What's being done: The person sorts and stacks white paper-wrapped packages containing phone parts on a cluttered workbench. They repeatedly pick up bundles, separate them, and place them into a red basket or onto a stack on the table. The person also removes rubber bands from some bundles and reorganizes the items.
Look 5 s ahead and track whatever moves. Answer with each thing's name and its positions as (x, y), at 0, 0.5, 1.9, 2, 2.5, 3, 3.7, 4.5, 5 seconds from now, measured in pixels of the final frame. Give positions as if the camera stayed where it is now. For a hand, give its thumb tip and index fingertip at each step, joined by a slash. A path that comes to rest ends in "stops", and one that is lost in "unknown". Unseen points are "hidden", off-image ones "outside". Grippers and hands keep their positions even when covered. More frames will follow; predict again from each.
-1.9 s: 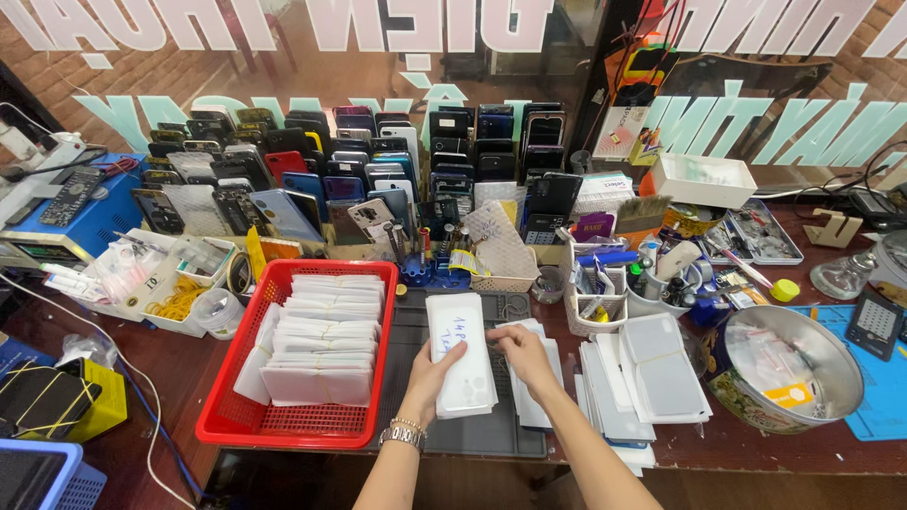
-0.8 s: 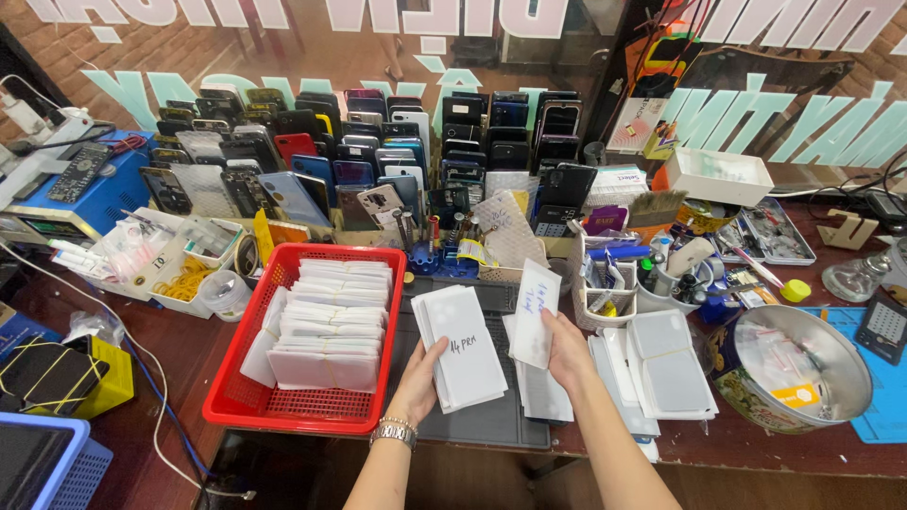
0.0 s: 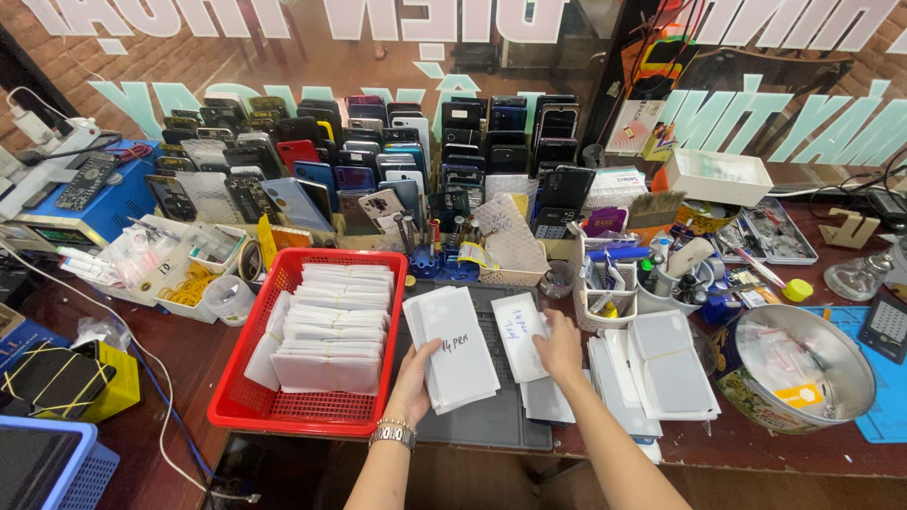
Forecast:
bundle of white packets marked '14 PRM': (452, 348) (476, 332) (473, 342) (477, 342) (479, 342) (479, 337) (455, 336) (450, 346) (450, 334)
left hand: (436, 341)/(439, 332) (446, 337)/(447, 323) (446, 333)/(448, 319) (451, 335)/(449, 318) (459, 338)/(457, 328) (446, 334)/(448, 326) (444, 341)/(437, 312) (438, 324)/(443, 333) (463, 338)/(436, 317)
right hand: (535, 335)/(548, 309) (514, 322)/(504, 318) (498, 339)/(489, 332) (504, 339)/(494, 333) (510, 338)/(499, 332) (523, 332)/(512, 322) (460, 356)/(469, 321) (459, 321)/(452, 320) (462, 357)/(469, 330)

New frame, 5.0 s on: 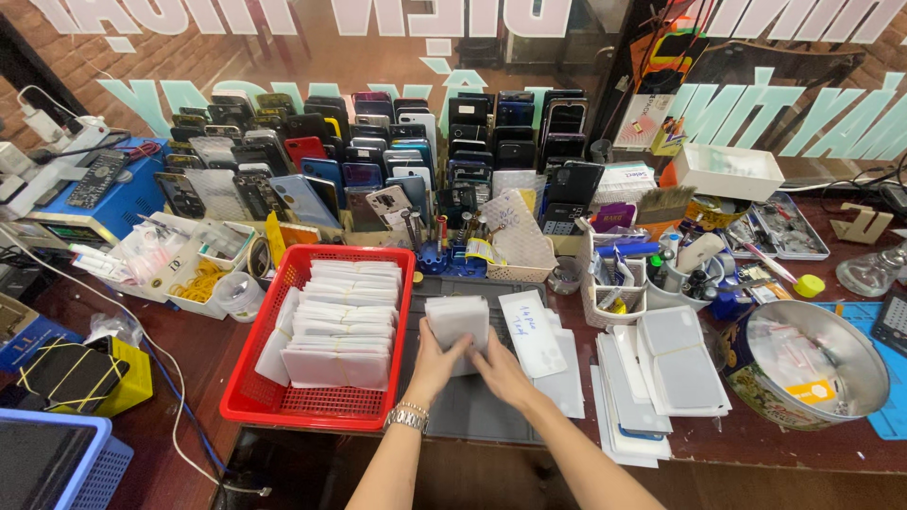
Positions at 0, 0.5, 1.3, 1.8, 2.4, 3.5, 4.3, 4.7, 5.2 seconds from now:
bundle of white packets marked '14 PRM': (458, 330) (438, 302) (455, 325) (452, 310) (487, 350) (452, 323) (324, 369) (330, 384) (325, 385)
thin yellow rubber band: hidden hidden hidden (487, 308) hidden (457, 324) hidden hidden hidden
left hand: (471, 334)/(444, 313) (426, 295)/(425, 284) (450, 313)/(455, 316) (440, 298)/(462, 301) (497, 350)/(490, 319) (431, 322)/(429, 295) (271, 341)/(284, 349) (297, 364)/(276, 347) (436, 308)/(434, 296)
right hand: (470, 353)/(477, 326) (485, 327)/(483, 318) (474, 317)/(479, 308) (493, 294)/(488, 302) (501, 259)/(487, 279) (475, 289)/(469, 281) (344, 375)/(347, 343) (356, 397)/(340, 360) (457, 319)/(464, 307)

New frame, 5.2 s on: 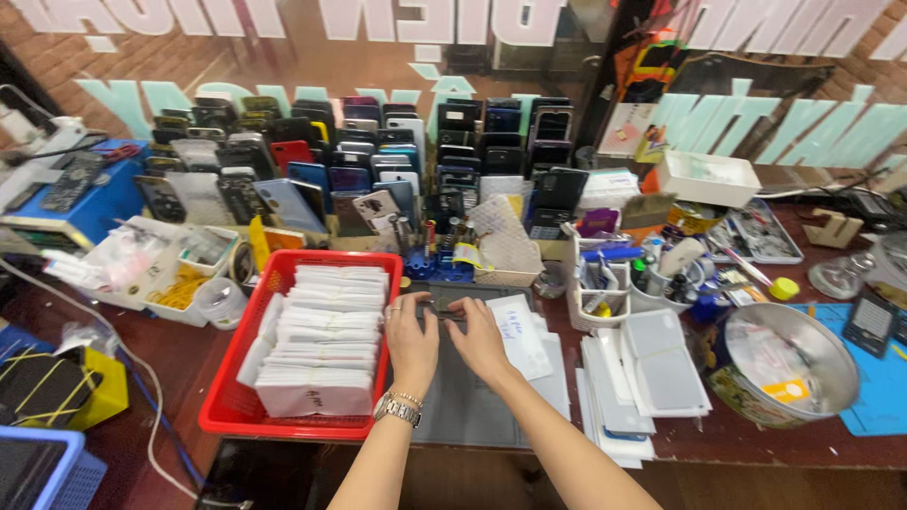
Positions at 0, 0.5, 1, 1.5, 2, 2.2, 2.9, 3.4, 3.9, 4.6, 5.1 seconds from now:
bundle of white packets marked 'XSM': (663, 363) (663, 363) (656, 352) (651, 361) (574, 352) (551, 345) (569, 334) (515, 332) (483, 309) (315, 381) (320, 403)
translucent white sleeve with pale phone back: hidden hidden hidden hidden hidden hidden (473, 343) (461, 358) stops
left hand: (427, 312)/(425, 300) (507, 351)/(490, 340) (567, 350)/(563, 332) (604, 367)/(597, 352) (561, 344)/(563, 335) (538, 337)/(541, 332) (455, 339)/(457, 336) (494, 318)/(500, 317) (461, 301)/(465, 295) (265, 378)/(252, 370) (274, 365)/(265, 346)
right hand: (447, 323)/(454, 311) (548, 350)/(555, 336) (649, 343)/(674, 324) (662, 356)/(677, 343) (596, 351)/(601, 334) (555, 347)/(575, 323) (593, 325)/(551, 316) (530, 323)/(519, 315) (507, 332)/(498, 316) (340, 387)/(331, 362) (330, 400)/(323, 374)

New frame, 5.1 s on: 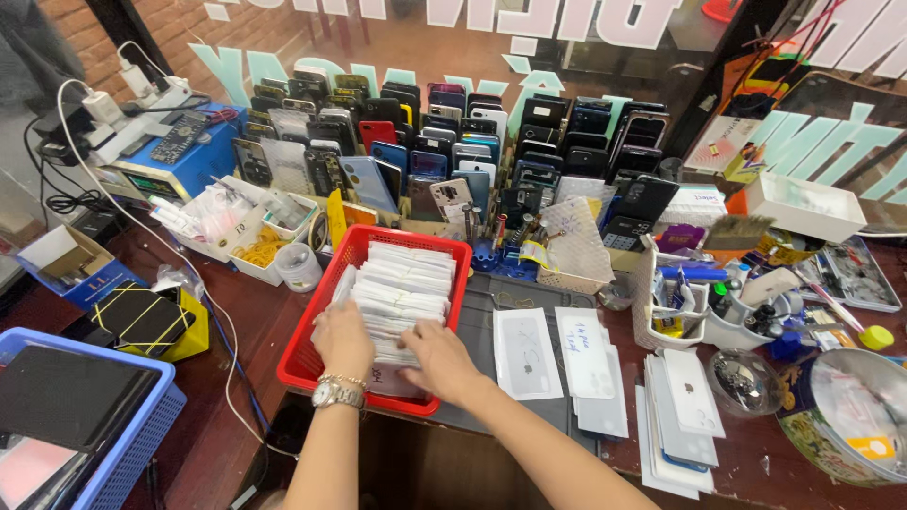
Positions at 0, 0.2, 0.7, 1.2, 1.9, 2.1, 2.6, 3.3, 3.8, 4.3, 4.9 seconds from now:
white packet with blue '14 Pro' writing: (584, 351) (584, 351) (582, 354) (608, 333) (551, 327) (520, 307) (379, 359) (377, 375) stops
translucent white sleeve with pale phone back: (526, 353) (526, 353) (526, 353) (551, 360) (544, 364) (507, 347) hidden hidden hidden hidden hidden
plain white paper sleeve: hidden hidden hidden hidden hidden hidden (608, 397) (608, 397) (609, 396) (620, 364) (584, 332)
left hand: (356, 330)/(351, 311) (465, 303)/(459, 294) (577, 360)/(565, 352) (525, 338)/(498, 328) (542, 335)/(538, 327) (514, 315)/(510, 297) (312, 294)/(331, 304) (466, 301)/(468, 308) (577, 374)/(573, 373) (572, 349)/(586, 382) (561, 323)/(565, 319)
right hand: (407, 374)/(404, 348) (490, 317)/(493, 311) (607, 359)/(607, 350) (622, 349)/(618, 346) (571, 343)/(579, 327) (538, 324)/(532, 310) (404, 359)/(401, 336) (482, 332)/(483, 319) (594, 389)/(637, 370) (630, 357)/(634, 355) (597, 362)/(589, 353)

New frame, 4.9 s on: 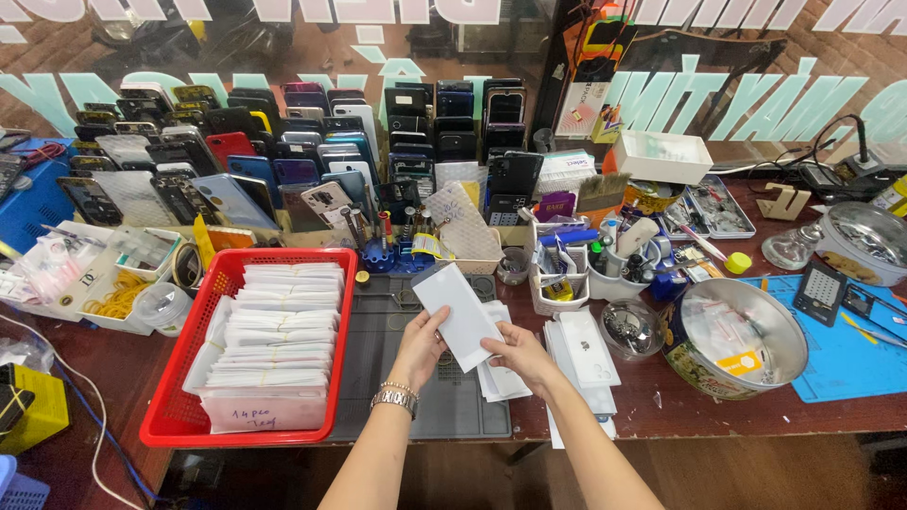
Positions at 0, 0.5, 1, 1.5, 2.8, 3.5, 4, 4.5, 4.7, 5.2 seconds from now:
plain white paper sleeve: (458, 316) (460, 339) (455, 344) (456, 353) (437, 350) (436, 353) (435, 349) (438, 344) (430, 358) (428, 371)
dark blue phone back glass: hidden hidden hidden (466, 302) (459, 290) (485, 256) (469, 269) hidden hidden hidden
white phone back glass with small camera hole: (506, 363) (506, 363) (506, 363) (506, 363) (506, 363) (506, 363) (506, 363) (506, 363) (498, 348) (517, 345)
left hand: (445, 310)/(451, 306) (461, 323)/(464, 319) (460, 329)/(462, 331) (463, 344)/(465, 345) (441, 321)/(450, 319) (441, 327)/(443, 326) (433, 317)/(441, 316) (431, 310)/(438, 310) (420, 326)/(418, 326) (423, 337)/(413, 321)
right hand: (483, 341)/(478, 333) (484, 286)/(464, 273) (471, 296)/(468, 293) (471, 292)/(475, 297) (484, 270)/(472, 265) (524, 239)/(517, 238) (504, 249)/(495, 246) (469, 289)/(457, 291) (484, 337)/(510, 314) (509, 338)/(518, 318)

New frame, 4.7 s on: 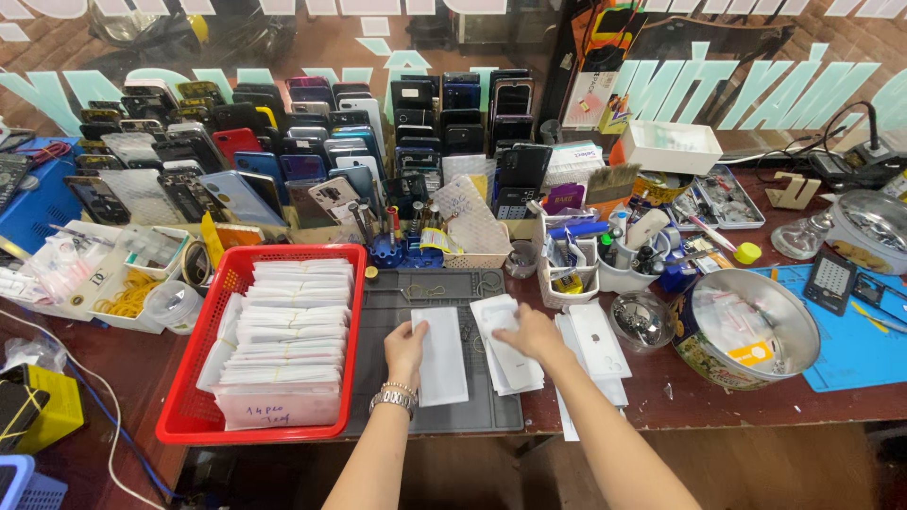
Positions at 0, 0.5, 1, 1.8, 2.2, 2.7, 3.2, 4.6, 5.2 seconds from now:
white phone back glass with small camera hole: (507, 344) (526, 341) (474, 312) (517, 322) (520, 334) (507, 339) (509, 364) stops
white phone back glass with dual camera holes: (598, 340) (598, 340) (598, 340) (598, 340) (598, 340) (598, 340) (594, 336) (489, 310) (477, 309)
white packet marked '13 mini': hidden hidden hidden hidden hidden hidden hidden (442, 335) (427, 300)
left hand: (428, 324)/(426, 324) (431, 334)/(421, 318) (467, 326)/(469, 321) (482, 342)/(476, 340) (495, 348)/(482, 342) (483, 338)/(470, 323) (572, 364)/(570, 346) (429, 298)/(431, 296) (401, 288)/(411, 272)
right hand: (492, 334)/(518, 311) (517, 334)/(526, 314) (528, 290)/(518, 286) (521, 327)/(521, 319) (526, 337)/(522, 333) (502, 351)/(517, 321) (585, 349)/(620, 335) (492, 314)/(487, 299) (482, 312)/(475, 302)

